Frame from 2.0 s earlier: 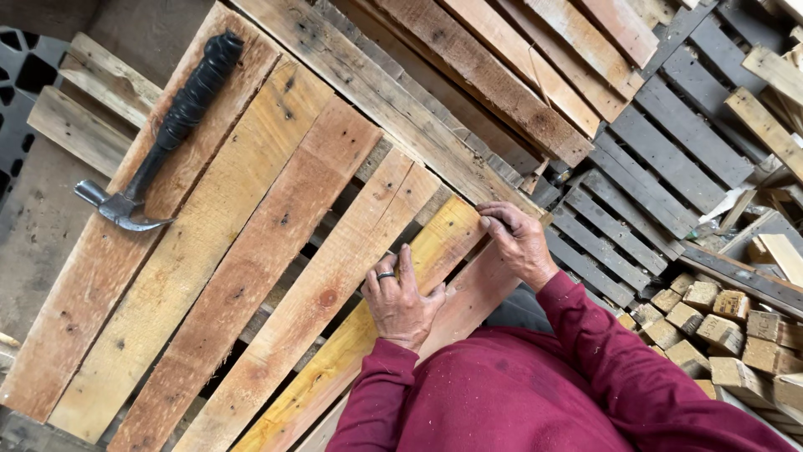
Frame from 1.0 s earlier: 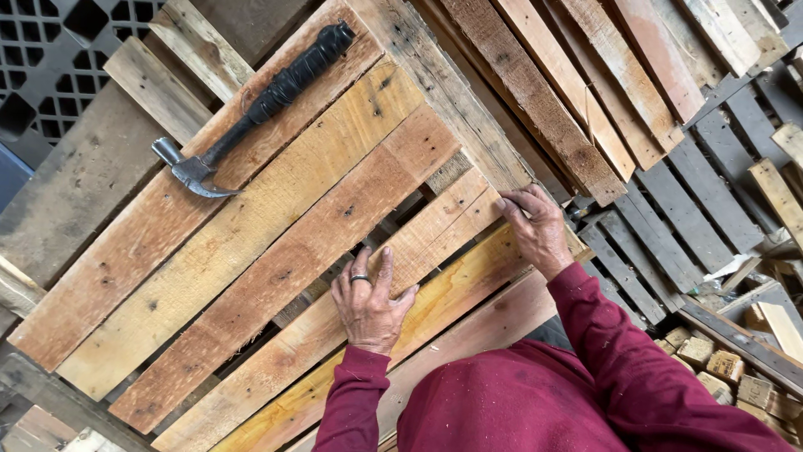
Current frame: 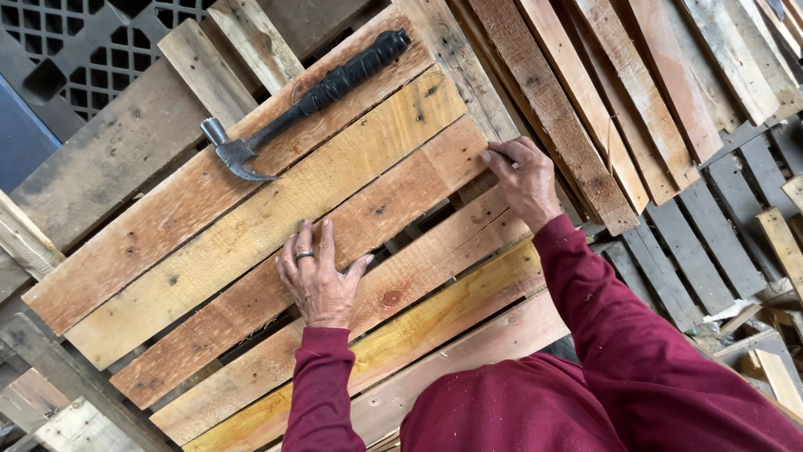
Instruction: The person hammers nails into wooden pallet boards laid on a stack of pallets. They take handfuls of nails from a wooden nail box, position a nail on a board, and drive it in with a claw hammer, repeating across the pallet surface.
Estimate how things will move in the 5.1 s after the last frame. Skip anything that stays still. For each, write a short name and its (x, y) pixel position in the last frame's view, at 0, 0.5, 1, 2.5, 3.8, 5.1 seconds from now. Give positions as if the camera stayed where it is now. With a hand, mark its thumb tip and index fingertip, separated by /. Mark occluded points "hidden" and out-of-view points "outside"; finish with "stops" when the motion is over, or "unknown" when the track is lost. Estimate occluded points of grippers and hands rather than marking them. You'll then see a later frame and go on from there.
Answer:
bright yellow plank: (376, 352) (376, 352) (376, 352) (376, 352) (376, 352) (362, 338)
light tan plank with round red knot: (351, 314) (351, 314) (351, 314) (351, 314) (331, 314) (319, 297)
reddish-brown plank: (307, 260) (313, 270) (288, 262) stops
wide pale yellow plank: (270, 216) (270, 216) (270, 216) (270, 228) (244, 208) (244, 208)
left hand: (369, 261)/(328, 224) (368, 274)/(341, 233) (362, 245)/(331, 221) (320, 240)/(300, 202) (422, 291)/(397, 251) (416, 340)/(387, 298)
right hand: (486, 160)/(488, 152) (501, 168)/(501, 161) (500, 141)/(499, 132) (476, 107)/(476, 100) (519, 209)/(521, 203) (533, 230)/(533, 225)

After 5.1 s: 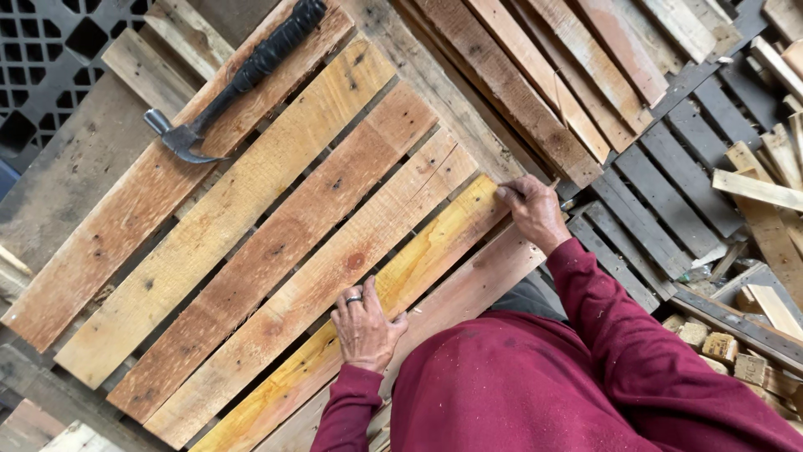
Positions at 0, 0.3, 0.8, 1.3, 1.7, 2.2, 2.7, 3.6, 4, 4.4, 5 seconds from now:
bright yellow plank: (351, 320) (351, 322) (246, 361) stops
left hand: (405, 316)/(370, 278) (405, 317)/(368, 279) (443, 278)/(426, 257) (439, 306)/(426, 290) (355, 344)/(392, 310) (388, 298)/(394, 243) (423, 317)/(394, 301) outside outside outside outside
right hand: (501, 192)/(501, 189) (503, 195)/(502, 192) (431, 274)/(431, 262) (410, 280)/(425, 271) (439, 307)/(430, 293) (384, 314)/(336, 238) (357, 314)/(345, 280) outside outside outside outside

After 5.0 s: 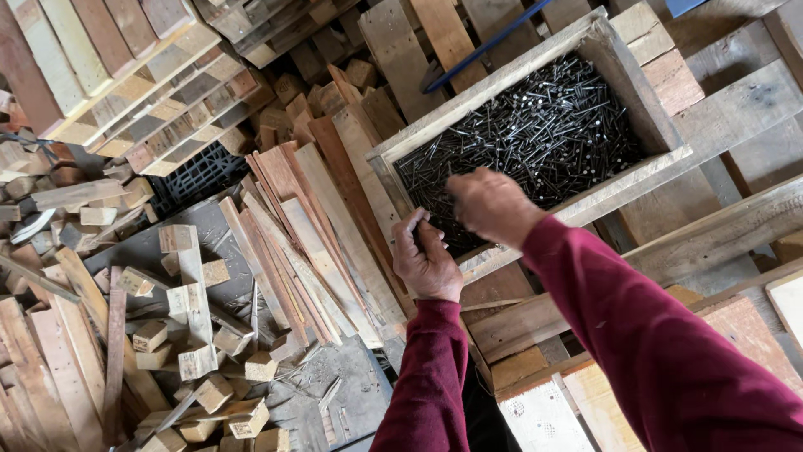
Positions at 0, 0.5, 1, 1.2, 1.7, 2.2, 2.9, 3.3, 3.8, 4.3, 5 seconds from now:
handful of dark nails: (454, 201) (482, 163) (480, 173) (479, 168) (492, 174) (475, 178) (499, 161) (677, 322) outside outside outside
single steel nail: hidden hidden hidden hidden hidden (497, 190) (588, 247) (706, 350) outside outside outside
left hand: (422, 221)/(424, 212) (463, 119)/(481, 122) (440, 128)/(476, 116) (436, 141)/(463, 118) (455, 128)/(495, 137) (443, 131)/(463, 143) (478, 112)/(496, 126) (689, 273)/(701, 287) outside outside outside
right hand: (463, 210)/(458, 197) (497, 164)/(489, 148) (528, 172)/(525, 153) (533, 165)/(528, 150) (538, 163)/(532, 150) (504, 192)/(504, 179) (598, 265)/(596, 256) (711, 383)/(714, 375) outside outside outside

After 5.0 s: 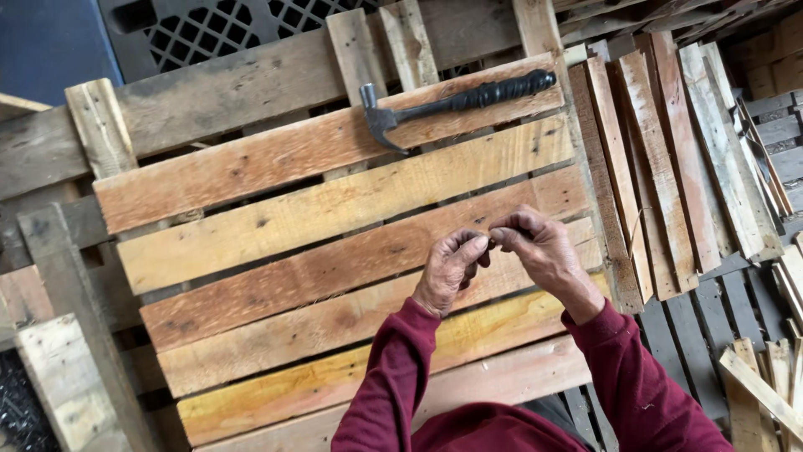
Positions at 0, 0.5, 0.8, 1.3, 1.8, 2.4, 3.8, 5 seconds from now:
claw hammer with black handle: (457, 102) (457, 102) (450, 106) (647, 221) (621, 217) (694, 186) (722, 169) (603, 219)
handful of dark nails: (474, 255) (486, 207) (503, 211) (509, 179) (523, 155) (503, 150) (496, 147) (518, 160)
single steel nail: (489, 240) (501, 188) (513, 193) (523, 157) (537, 138) hidden hidden hidden
left hand: (482, 242)/(487, 247) (507, 201)/(504, 206) (511, 201)/(506, 201) (525, 169)/(517, 169) (536, 142)/(529, 144) (509, 129)/(508, 127) (508, 132)/(505, 129) (541, 152)/(539, 148)
right hand: (498, 233)/(494, 233) (493, 117)/(493, 87) (453, 126)/(463, 89) (621, 261)/(616, 267) (604, 260)/(605, 254) (667, 213)/(645, 222) (675, 229)/(652, 221) (600, 249)/(593, 261)

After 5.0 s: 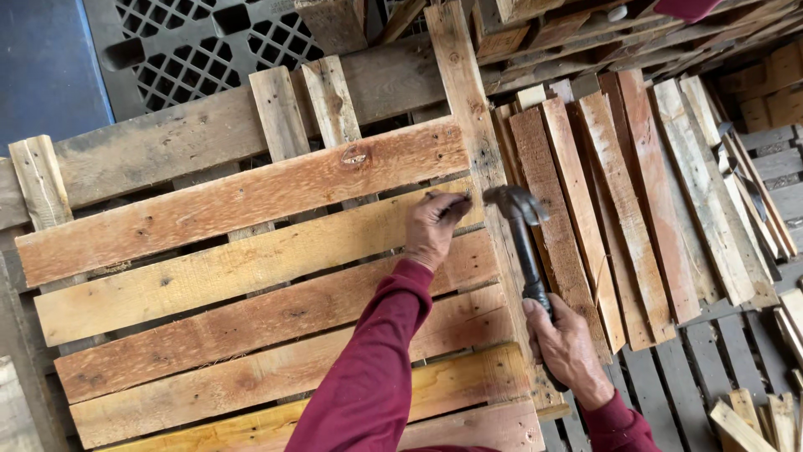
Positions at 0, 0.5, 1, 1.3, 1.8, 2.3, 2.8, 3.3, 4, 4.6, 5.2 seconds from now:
claw hammer with black handle: (531, 276) (594, 259) (685, 284) (537, 277) (544, 267) (534, 295) (516, 313) (511, 330) (514, 338) (536, 324) (724, 432)
handful of dark nails: (447, 211) (440, 214) (408, 200) (413, 206) (411, 199) (402, 201) (422, 251) (434, 285) (461, 240) (472, 246) (432, 235)
left hand: (469, 204)/(468, 199) (453, 195)/(456, 185) (411, 178)/(418, 184) (419, 188)/(416, 189) (416, 187)/(417, 186) (408, 183)/(419, 183) (415, 234)/(424, 216) (434, 258)/(434, 256) (482, 232)/(477, 230) (486, 240)/(483, 234) (443, 220)/(441, 221)
right hand: (529, 308)/(528, 317) (578, 317)/(567, 320) (643, 293)/(609, 292) (536, 298)/(539, 297) (546, 301)/(547, 311) (535, 326)/(532, 335) (511, 340)/(514, 345) (499, 343)/(499, 354) (504, 370)/(501, 380) (528, 360)/(530, 371) outside/(625, 412)

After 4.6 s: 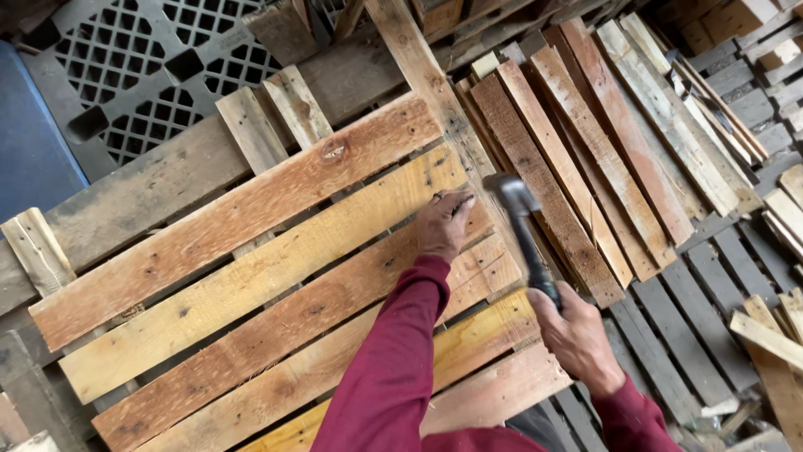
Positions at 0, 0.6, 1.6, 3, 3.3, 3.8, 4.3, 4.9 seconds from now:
claw hammer with black handle: (532, 261) (696, 273) (572, 249) (519, 303) (523, 308) (516, 305) (514, 303) (521, 299)
handful of dark nails: (457, 208) (417, 206) (422, 199) (442, 242) (456, 218) (439, 239) (440, 266) (449, 221)
left hand: (468, 200)/(465, 195) (423, 189)/(422, 192) (411, 181)/(417, 180) (455, 228)/(450, 235) (482, 212)/(476, 214) (440, 214)/(452, 219) (444, 240)/(445, 244) (471, 218)/(469, 212)
right hand: (532, 295)/(537, 307) (674, 348)/(613, 288) (557, 286)/(552, 290) (516, 335)/(516, 343) (521, 333)/(518, 342) (513, 331)/(514, 340) (509, 327)/(512, 340) (519, 328)/(520, 340)

